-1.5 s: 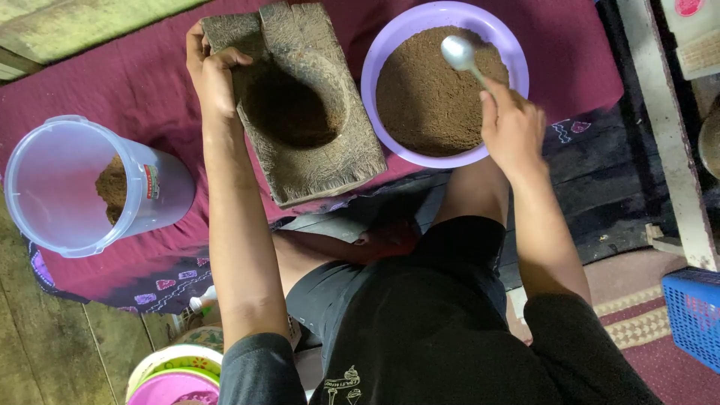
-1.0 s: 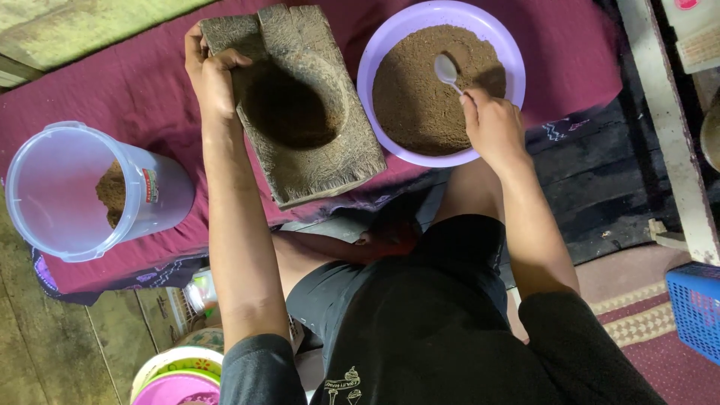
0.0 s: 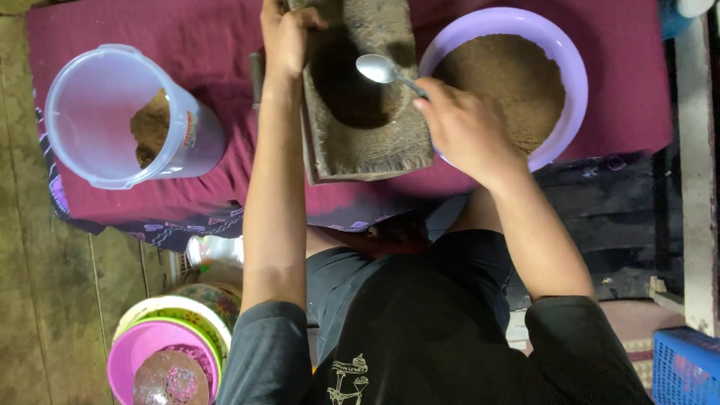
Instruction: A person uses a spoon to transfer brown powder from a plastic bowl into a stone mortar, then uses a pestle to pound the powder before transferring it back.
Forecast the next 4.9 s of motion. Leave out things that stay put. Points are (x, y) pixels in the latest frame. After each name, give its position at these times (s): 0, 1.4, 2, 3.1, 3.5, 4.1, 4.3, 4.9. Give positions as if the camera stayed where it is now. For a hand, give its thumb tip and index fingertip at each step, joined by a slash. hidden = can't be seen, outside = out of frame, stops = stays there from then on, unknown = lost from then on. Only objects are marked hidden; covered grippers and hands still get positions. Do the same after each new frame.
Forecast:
metal spoon: (397, 78) (383, 100) (394, 105) (414, 89) (430, 85) (505, 74) (522, 81) (515, 99)
right hand: (420, 99)/(418, 84) (391, 106)/(390, 92) (394, 113)/(397, 94) (434, 103)/(437, 88) (466, 102)/(469, 87) (541, 94)/(543, 80) (550, 97)/(555, 85) (529, 117)/(536, 104)

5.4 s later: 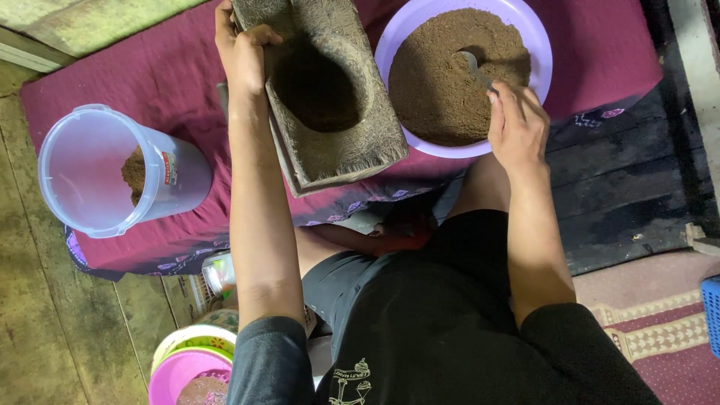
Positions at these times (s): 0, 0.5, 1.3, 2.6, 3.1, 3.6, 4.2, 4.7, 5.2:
metal spoon: (483, 77) (513, 53) (514, 63) (426, 62) (348, 81) (314, 83) (312, 92) (316, 76) (355, 50)
rectangular stone mortar: (319, 88) (319, 89) (318, 90) (307, 89) (314, 86) (317, 79) stops
left hand: (264, 38)/(243, 4) (264, 39)/(245, 4) (264, 39)/(245, 1) (263, 35)/outside (263, 27)/outside stops
right hand: (494, 96)/(496, 81) (534, 77)/(536, 64) (540, 76)/(540, 64) (471, 79)/(466, 62) (377, 91)/(364, 74) (330, 77)/(325, 71) (323, 83)/(317, 81) (361, 54)/(352, 47) (415, 31)/(407, 22)

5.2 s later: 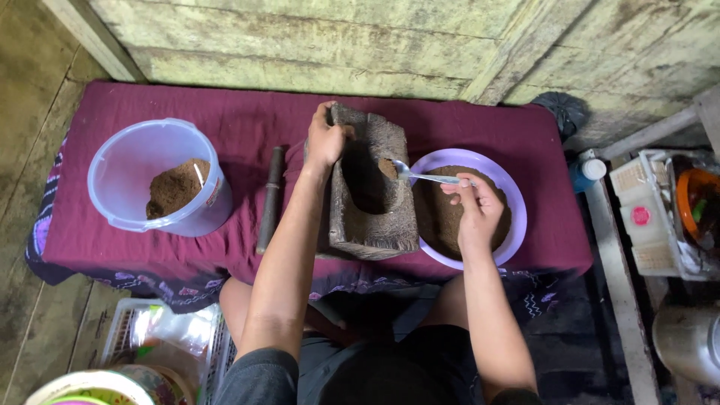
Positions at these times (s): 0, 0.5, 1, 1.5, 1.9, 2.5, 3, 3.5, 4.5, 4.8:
metal spoon: (420, 175) (484, 199) (506, 208) (487, 208) (508, 209) (474, 218) (479, 212) (478, 212) hidden hidden
left hand: (355, 137)/(339, 108) (362, 131)/(349, 101) (361, 134)/(351, 102) (362, 132)/(352, 100) (361, 134)/(351, 102) (363, 135)/(353, 104) (363, 138)/(353, 106) (364, 136)/(354, 103) (359, 132)/(358, 105) (359, 134)/(359, 107)
right hand: (464, 180)/(459, 174) (514, 213)/(511, 207) (519, 223)/(515, 216) (512, 218)/(509, 213) (537, 223)/(534, 219) (479, 232)/(475, 228) (482, 228)/(477, 228) (481, 229)/(478, 231) (405, 208)/(413, 218) (397, 205)/(405, 216)

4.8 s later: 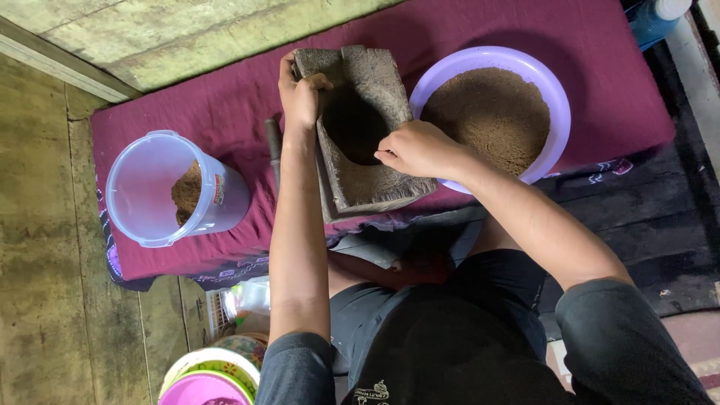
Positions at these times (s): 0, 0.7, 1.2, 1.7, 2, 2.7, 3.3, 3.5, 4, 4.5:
metal spoon: hidden (374, 120) (469, 107) (506, 115) (513, 116) (474, 106) (364, 99) (364, 98) (372, 126) (386, 135)
right hand: (383, 153)/(396, 162) (396, 126)/(402, 134) (491, 116)/(490, 111) (528, 124)/(525, 121) (539, 125)/(536, 135) (505, 114)/(488, 108) (379, 102)/(364, 101) (381, 96)/(359, 96) (411, 115)/(383, 117) (410, 119)/(401, 130)

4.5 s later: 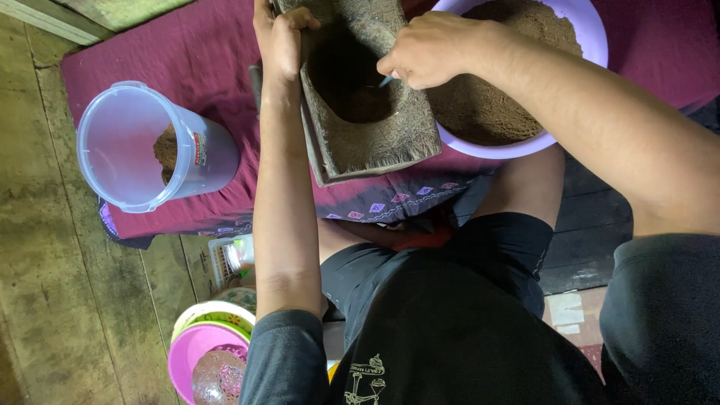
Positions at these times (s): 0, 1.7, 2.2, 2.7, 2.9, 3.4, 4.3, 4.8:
metal spoon: (381, 84) hidden hidden (505, 27) (506, 40) (498, 70) (394, 66) (326, 64)
rectangular stone mortar: (356, 80) (352, 75) (344, 78) (342, 79) (342, 79) (342, 82) (343, 77) (341, 75)
left hand: (301, 23)/outside (300, 20)/outside (291, 25)/outside (287, 27)/outside (289, 27)/outside (288, 29)/outside (288, 25)/outside (282, 21)/outside

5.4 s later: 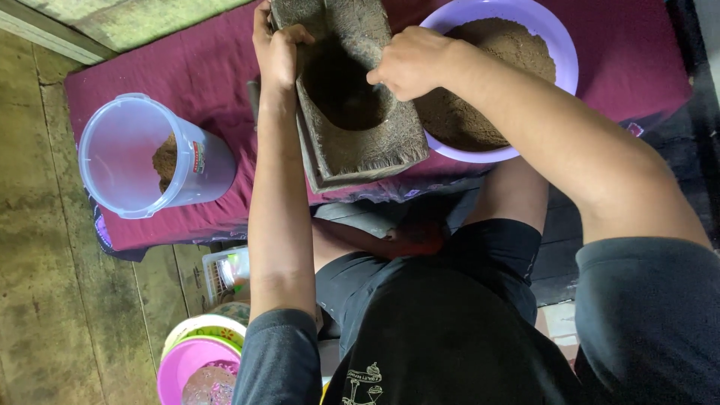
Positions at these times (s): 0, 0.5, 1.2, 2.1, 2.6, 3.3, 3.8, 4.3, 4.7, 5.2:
metal spoon: (371, 91) (377, 111) (379, 77) (468, 32) (476, 72) (462, 55) (329, 69) (345, 83) (355, 91) (383, 102)
rectangular stone mortar: (349, 88) (349, 89) (346, 90) (335, 94) (337, 95) (338, 96) (343, 93) stops
right hand: (400, 74)/(375, 79) (411, 94)/(396, 110) (415, 56)/(404, 69) (510, 17)/(497, 24) (509, 64)/(494, 72) (505, 45)/(490, 37) (362, 47)/(340, 50) (355, 60)/(341, 64) (400, 73)/(363, 81) (405, 81)/(396, 93)

